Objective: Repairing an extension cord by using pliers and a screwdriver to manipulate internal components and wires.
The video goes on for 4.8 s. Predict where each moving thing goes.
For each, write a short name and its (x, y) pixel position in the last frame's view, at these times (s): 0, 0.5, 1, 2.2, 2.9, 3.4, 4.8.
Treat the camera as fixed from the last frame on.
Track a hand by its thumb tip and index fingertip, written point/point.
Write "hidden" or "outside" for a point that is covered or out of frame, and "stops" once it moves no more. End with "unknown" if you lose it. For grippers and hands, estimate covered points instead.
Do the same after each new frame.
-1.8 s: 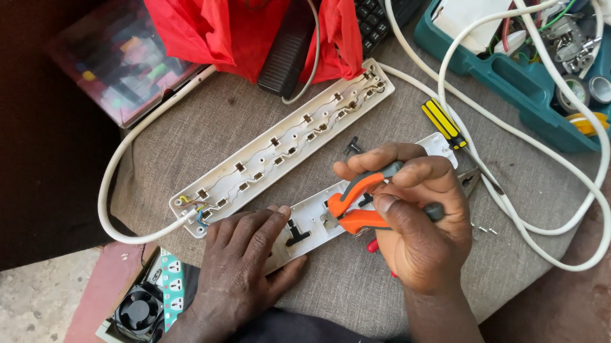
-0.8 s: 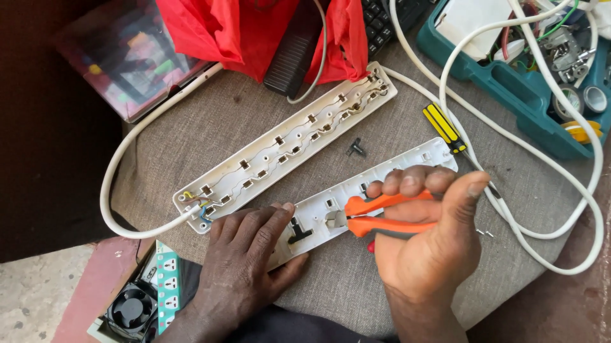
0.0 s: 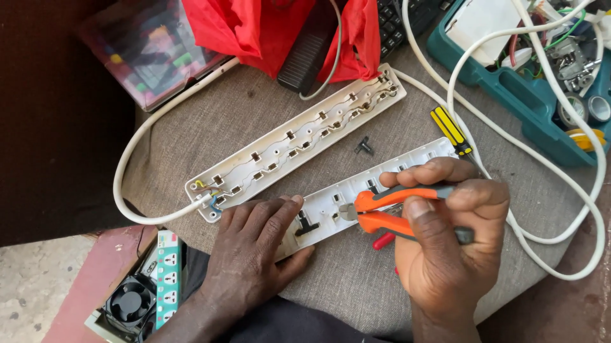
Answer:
orange-handled cutting pliers: (385, 211) (374, 201) (366, 202) (333, 221) (410, 211) (376, 203) (353, 206)
left hand: (313, 248)/(300, 200) (312, 247)/(299, 199) (312, 247)/(298, 198) (310, 247)/(296, 201) (311, 247)/(297, 201) (312, 246)/(299, 201) (310, 247)/(295, 217)
right hand: (417, 201)/(451, 204) (408, 197)/(407, 205) (394, 202)/(396, 173) (353, 227)/(348, 206) (541, 191)/(496, 186) (407, 201)/(433, 161) (365, 218)/(335, 177)

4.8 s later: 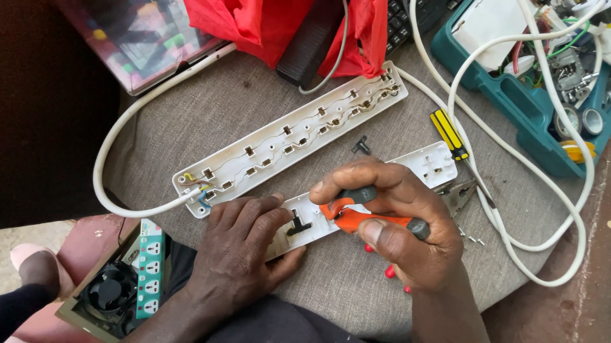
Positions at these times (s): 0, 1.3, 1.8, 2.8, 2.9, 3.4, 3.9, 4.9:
orange-handled cutting pliers: (355, 212) (371, 237) (373, 213) (419, 234) (423, 243) (394, 286) (395, 265) (363, 305)
white power strip front cover: (341, 204) (338, 204) (341, 203) (346, 204) (348, 204) (354, 199) (326, 197) (321, 195)
left hand: (303, 247)/(289, 216) (304, 247)/(288, 217) (305, 249)/(288, 216) (304, 250)/(292, 205) (306, 248)/(294, 206) (298, 251)/(279, 203) (282, 244)/(273, 208) (286, 244)/(268, 192)
right hand: (367, 226)/(338, 181) (384, 236)/(347, 241) (489, 182)/(424, 194) (472, 233)/(510, 198) (476, 240)/(513, 205) (421, 284)/(436, 267) (433, 268)/(467, 228) (367, 328)/(372, 312)

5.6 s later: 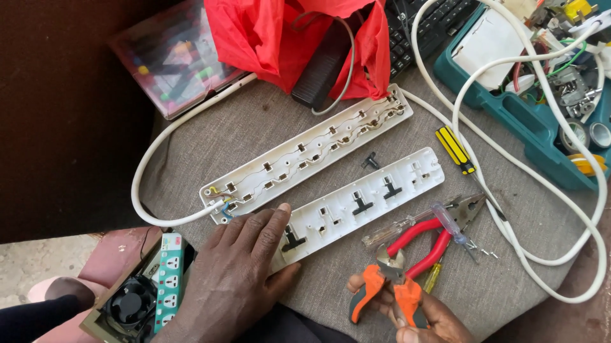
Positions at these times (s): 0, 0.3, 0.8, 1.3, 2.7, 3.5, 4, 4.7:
orange-handled cutting pliers: (390, 287) (382, 278) (380, 285) (373, 277) (368, 276) (371, 296) (383, 309) (382, 293)
left hand: (300, 263)/(286, 205) (303, 266)/(287, 203) (304, 265)/(296, 210) (304, 264)/(300, 215) (302, 262)/(295, 212) (305, 264)/(289, 206) (337, 303)/(339, 255) (349, 338)/(315, 319)
right hand: (399, 333)/(373, 274) (393, 331)/(373, 298) (387, 322)/(362, 281) (381, 311)/(352, 276) (356, 294)/(368, 279) (369, 325)/(377, 301) outside/(384, 319) (482, 270)/(401, 250)

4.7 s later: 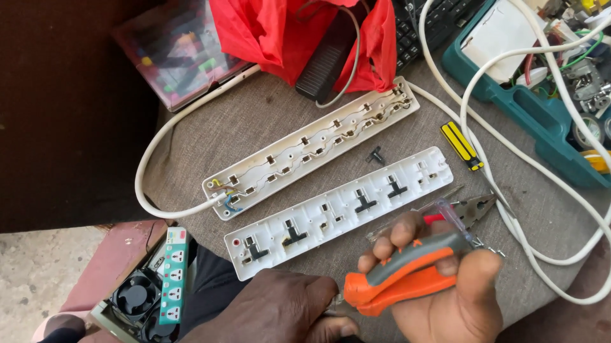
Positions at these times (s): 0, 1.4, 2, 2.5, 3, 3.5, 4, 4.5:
orange-handled cutting pliers: (387, 286) (357, 204) (355, 202) (354, 200) (354, 204) (351, 216) (364, 209) (366, 214)
left hand: (352, 332)/(318, 312) (313, 254)/(305, 203) (313, 252)/(306, 204) stops
right hand: (492, 264)/(407, 243) (373, 205)/(396, 192) (368, 192)/(382, 128) (405, 192)/(372, 169) (400, 176)/(358, 179) (397, 189)/(369, 196) (389, 210)/(399, 151) (384, 213)/(420, 204)

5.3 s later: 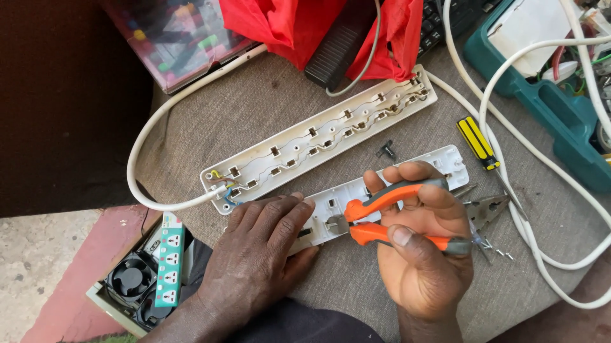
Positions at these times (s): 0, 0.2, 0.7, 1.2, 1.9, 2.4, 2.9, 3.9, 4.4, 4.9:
orange-handled cutting pliers: (378, 220) (380, 221) (383, 227) (379, 224) (441, 256) (421, 270) (412, 273) (407, 285) stops
small black T-shaped plastic shutter: (386, 150) (386, 150) (386, 150) (386, 150) (386, 150) (386, 150) (386, 150) (386, 150) (407, 143) (345, 273)
left hand: (317, 249)/(311, 205) (317, 248)/(310, 204) (317, 248)/(311, 206) (317, 248)/(313, 207) (315, 247)/(309, 206) (314, 249)/(317, 204) (322, 246)/(321, 203) (313, 250)/(301, 190) (265, 230)/(270, 202) (323, 291)/(340, 276)
right hand: (398, 235)/(425, 195) (403, 232)/(435, 191) (405, 236)/(442, 226) (445, 246)/(463, 168) (591, 279)/(522, 238) (519, 255)/(475, 240) (478, 238)/(439, 220) (404, 154)/(406, 149) (408, 154)/(407, 157) (346, 288)/(345, 286)

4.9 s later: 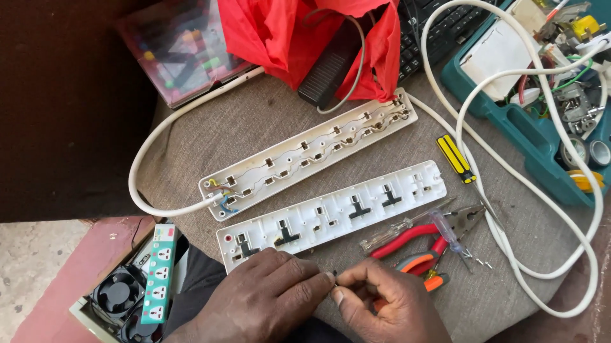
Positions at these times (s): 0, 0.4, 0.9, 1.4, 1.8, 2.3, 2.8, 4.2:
white power strip front cover: (330, 216) (330, 216) (330, 216) (316, 218) (313, 218) (312, 218) (319, 216) (316, 214)
small black T-shaped plastic shutter: (335, 277) (327, 277) (345, 255) (320, 225) (318, 224) (320, 225) (327, 216) (318, 226)
left hand: (314, 292)/(331, 278) (317, 279)/(317, 271) (308, 275)/(312, 257) (291, 251)/(290, 235) (292, 252)/(292, 236) (294, 252)/(291, 232) (295, 253)/(291, 230) (296, 253)/(291, 223)
right hand: (337, 294)/(336, 292) (332, 292)/(329, 270) (349, 263)/(342, 249) (327, 221)/(318, 219) (325, 219)/(315, 217) (329, 218)/(319, 217) (336, 214)/(325, 209) (326, 220)/(313, 217)

